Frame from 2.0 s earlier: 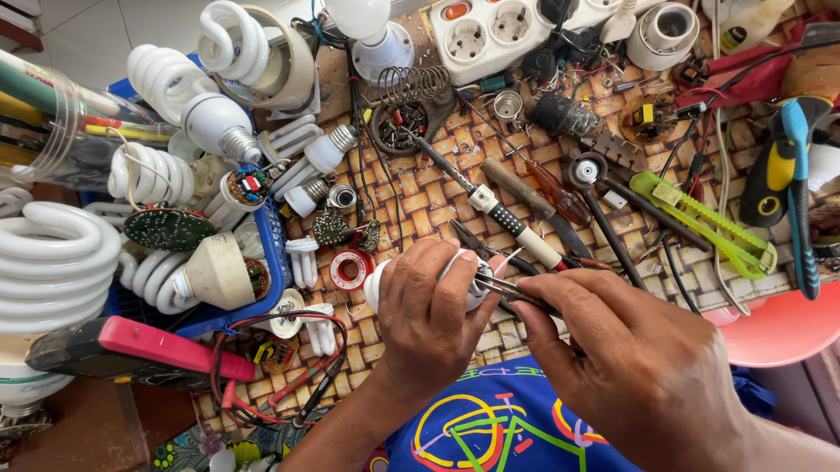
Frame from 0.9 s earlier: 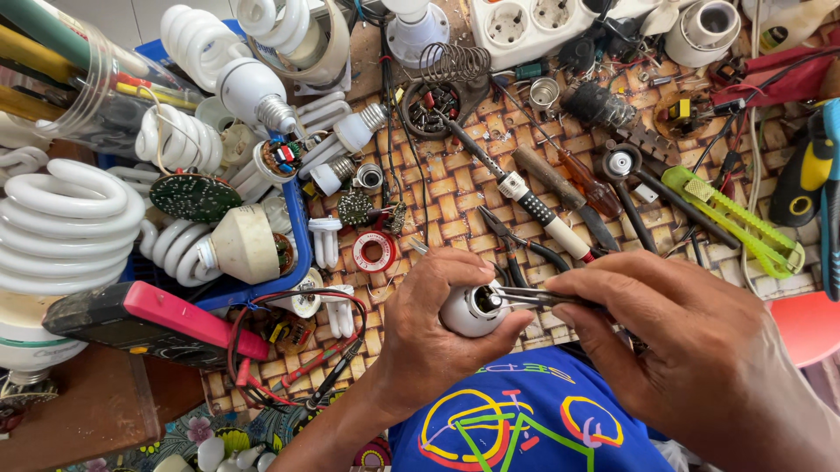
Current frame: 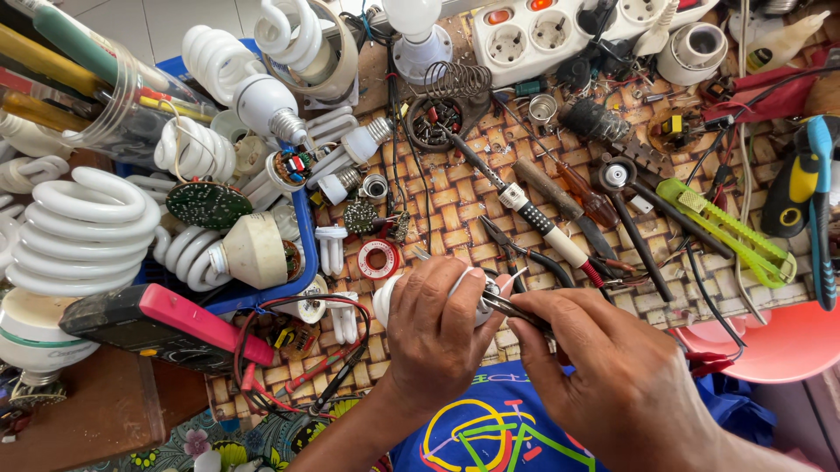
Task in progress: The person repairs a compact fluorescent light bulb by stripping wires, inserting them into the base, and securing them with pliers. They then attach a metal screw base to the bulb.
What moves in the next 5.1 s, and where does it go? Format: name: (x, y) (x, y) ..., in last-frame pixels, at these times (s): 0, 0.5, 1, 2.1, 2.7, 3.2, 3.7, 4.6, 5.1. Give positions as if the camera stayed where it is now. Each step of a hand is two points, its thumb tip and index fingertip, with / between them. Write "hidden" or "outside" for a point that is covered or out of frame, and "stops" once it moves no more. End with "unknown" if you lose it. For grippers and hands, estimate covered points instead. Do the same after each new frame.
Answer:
small white spiral fluorescent bulb: (437, 298) (439, 297) (472, 317) (476, 323) (469, 322) (478, 343) (471, 344) stops
metal tweezers: (522, 315) (517, 302) (537, 302) (505, 309) hidden hidden (535, 318) hidden hidden
left hand: (507, 289)/(480, 275) (507, 291)/(482, 273) (524, 319)/(487, 291) (513, 331)/(495, 303) (505, 354)/(490, 314) (512, 383)/(500, 344) (503, 389)/(500, 334) (505, 387)/(507, 340) (506, 391)/(507, 340)
right hand: (518, 324)/(517, 298) (517, 303)/(515, 292) (547, 306)/(541, 296) (539, 368)/(520, 311) (510, 330)/(499, 292) (529, 362)/(497, 315) (576, 290)/(539, 292) (552, 361)/(513, 330) (549, 357)/(512, 328)

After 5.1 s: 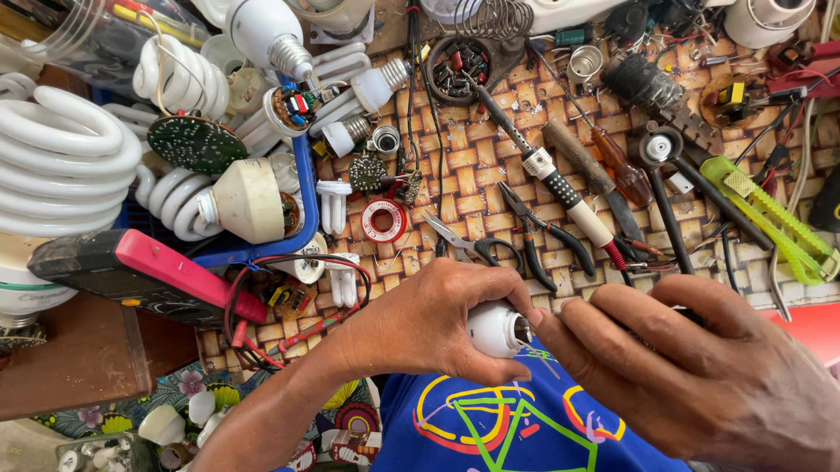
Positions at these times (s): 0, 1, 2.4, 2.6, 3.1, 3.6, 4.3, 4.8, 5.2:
small white spiral fluorescent bulb: (492, 328) (493, 332) (497, 321) (499, 322) (501, 322) (484, 313) (458, 294) (444, 294) (429, 301)
metal tweezers: hidden hidden (543, 306) (544, 307) (557, 304) (581, 312) (512, 299) (500, 286) (531, 308)
left hand: (523, 376)/(529, 321) (521, 376)/(527, 329) (551, 346)/(531, 292) (553, 349)/(534, 291) (556, 355)/(534, 293) (544, 340)/(510, 287) (508, 322)/(464, 271) (480, 316)/(445, 271) (475, 325)/(414, 292)
right hand: (580, 347)/(542, 311) (566, 350)/(546, 327) (578, 319)/(558, 301) (571, 301)/(560, 298) (569, 306)/(559, 295) (582, 316)/(582, 293) (490, 316)/(490, 279) (487, 301)/(483, 275) (541, 316)/(525, 279)

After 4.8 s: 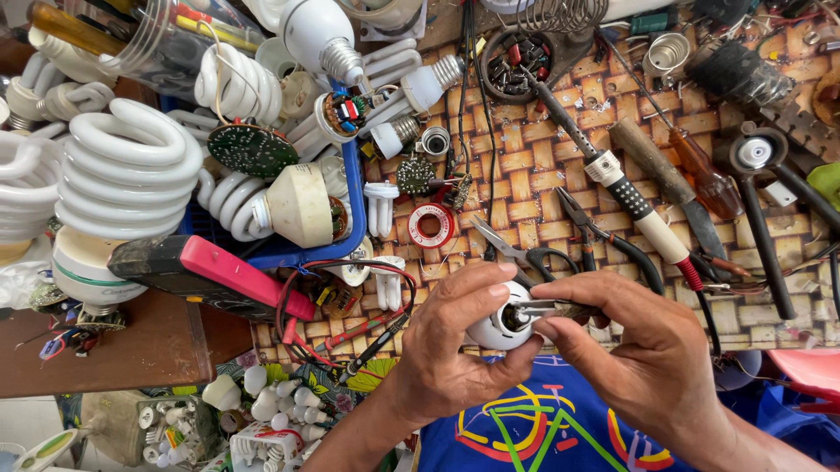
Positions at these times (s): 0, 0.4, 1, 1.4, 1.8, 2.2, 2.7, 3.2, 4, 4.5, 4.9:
small white spiral fluorescent bulb: (497, 319) (480, 324) (471, 320) (469, 325) (467, 330) (470, 326) (476, 316) (465, 304) (516, 363) (494, 354) (492, 364)
metal tweezers: (558, 309) (593, 339) (520, 347) (508, 359) hidden hidden hidden (574, 317) (637, 368) (627, 379) (592, 395)
left hand: (536, 343)/(500, 296) (529, 350)/(466, 316) (528, 334)/(467, 326) (517, 357)/(474, 331) (517, 361)/(477, 338) (527, 348)/(492, 331) (543, 331)/(510, 315) (534, 327)/(547, 302) (575, 400)/(570, 348) (565, 408)/(575, 367) (557, 419)/(567, 382)
right hand: (542, 325)/(539, 296) (606, 350)/(588, 307) (562, 373)/(548, 336) (565, 388)/(530, 337) (511, 375)/(514, 348) (534, 355)/(523, 352) (537, 355)/(547, 356) (585, 318)/(593, 337) (613, 366)/(593, 356) (611, 382)/(604, 383) (612, 391)/(610, 402)

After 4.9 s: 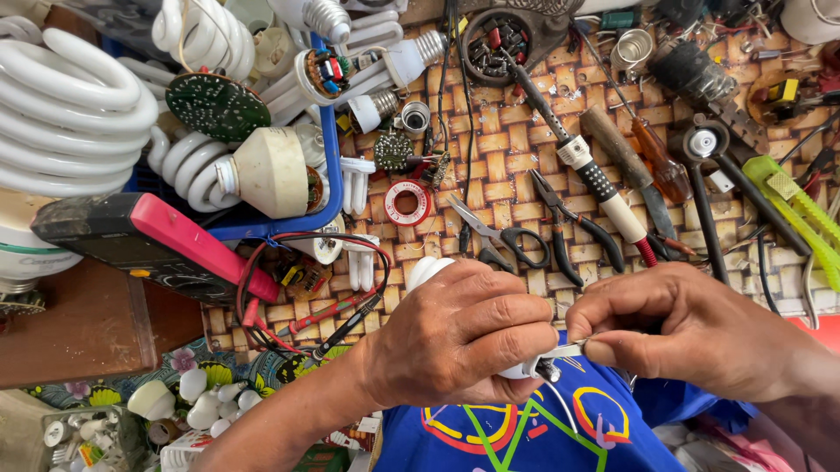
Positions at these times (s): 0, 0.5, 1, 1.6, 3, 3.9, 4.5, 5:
small white spiral fluorescent bulb: (479, 324) (483, 328) (507, 349) (513, 347) (422, 312) (428, 324) (434, 325) (438, 330)
metal tweezers: (574, 350) (567, 357) (571, 357) (658, 329) (687, 180) stops
black-handled needle-nose pliers: (568, 220) (568, 220) (568, 220) (568, 220) (583, 244) (571, 317) (573, 322) (582, 324)
left hand: (543, 372)/(552, 337) (544, 365)/(561, 339) (558, 380)/(558, 342) (564, 368)/(550, 329) (492, 329)/(465, 302) (488, 329)/(465, 303) (495, 330)/(472, 303) (497, 334)/(478, 309)
right hand: (589, 349)/(583, 363) (582, 361)/(574, 366) (591, 360)/(564, 358) (606, 350)/(603, 339) (586, 271)/(601, 267) (550, 333)/(572, 311) (560, 329)/(581, 320) (570, 331)/(591, 318)

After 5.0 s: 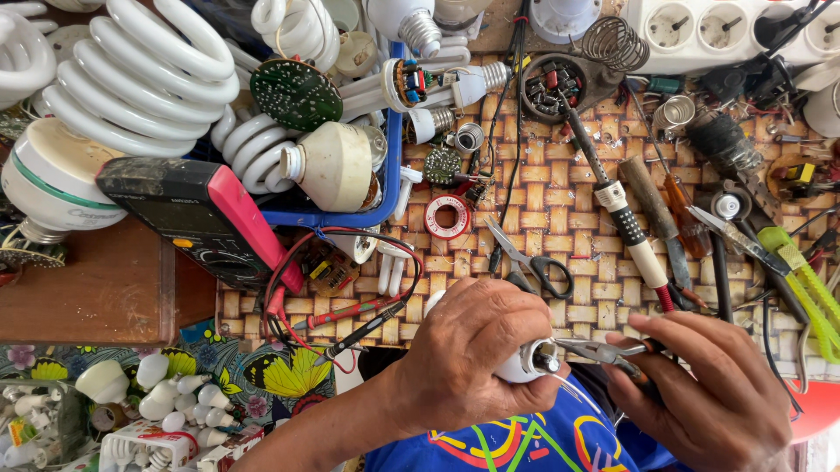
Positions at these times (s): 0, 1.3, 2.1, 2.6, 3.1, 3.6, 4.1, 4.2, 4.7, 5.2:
small white spiral fluorescent bulb: (501, 344) (510, 350) (500, 341) (492, 334) (484, 320) (484, 319) (478, 314) (478, 314) (519, 368) (537, 390)
black-handled needle-nose pliers: (622, 358) (628, 363) (624, 370) (631, 366) (632, 368) (629, 365) (626, 368) (625, 367) (622, 382) (610, 371)
left hand: (559, 355)/(548, 329) (570, 372)/(557, 337) (568, 362)/(558, 340) (568, 370)/(556, 337) (560, 358)/(559, 331) (564, 359)/(558, 328) (549, 334)/(555, 335) (554, 346)/(554, 334) (564, 415)/(555, 359) (571, 435)/(563, 382)
right hand: (610, 363)/(632, 354) (614, 370)/(636, 363) (616, 374)/(634, 367) (619, 374)/(638, 370) (621, 371)/(643, 361) (614, 366)/(649, 363) (616, 371)/(654, 382) (617, 374)/(653, 381) (637, 387)/(671, 377) (620, 390)/(641, 366)

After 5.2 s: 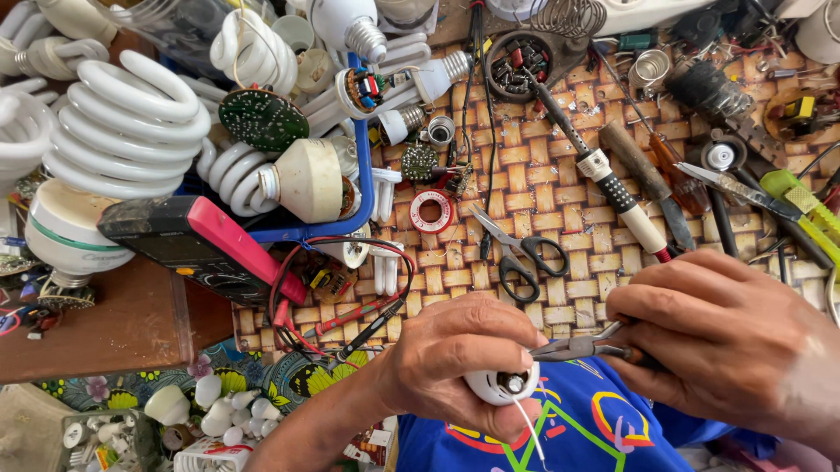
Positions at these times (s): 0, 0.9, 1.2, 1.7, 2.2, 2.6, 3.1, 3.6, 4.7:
small white spiral fluorescent bulb: (499, 374) (492, 354) (485, 323) (474, 306) (465, 305) (461, 312) (461, 311) (482, 297) (535, 296)
black-handled needle-nose pliers: (601, 346) (615, 247) stops
left hand: (535, 414)/(523, 363) (544, 397)/(508, 333) (549, 376)/(529, 335) (535, 345)/(522, 314) (541, 352)/(520, 311) (535, 354)/(517, 317) (531, 366)/(521, 325) (542, 316)/(511, 278) (579, 314)/(554, 264)
right hand: (601, 364)/(624, 338) (596, 262)/(623, 249) (545, 362)/(547, 336) (538, 327)/(548, 328) (537, 311)/(544, 322) (540, 329)/(549, 329) (542, 344)/(541, 332) (518, 341)/(533, 288) (759, 230)/(773, 220)

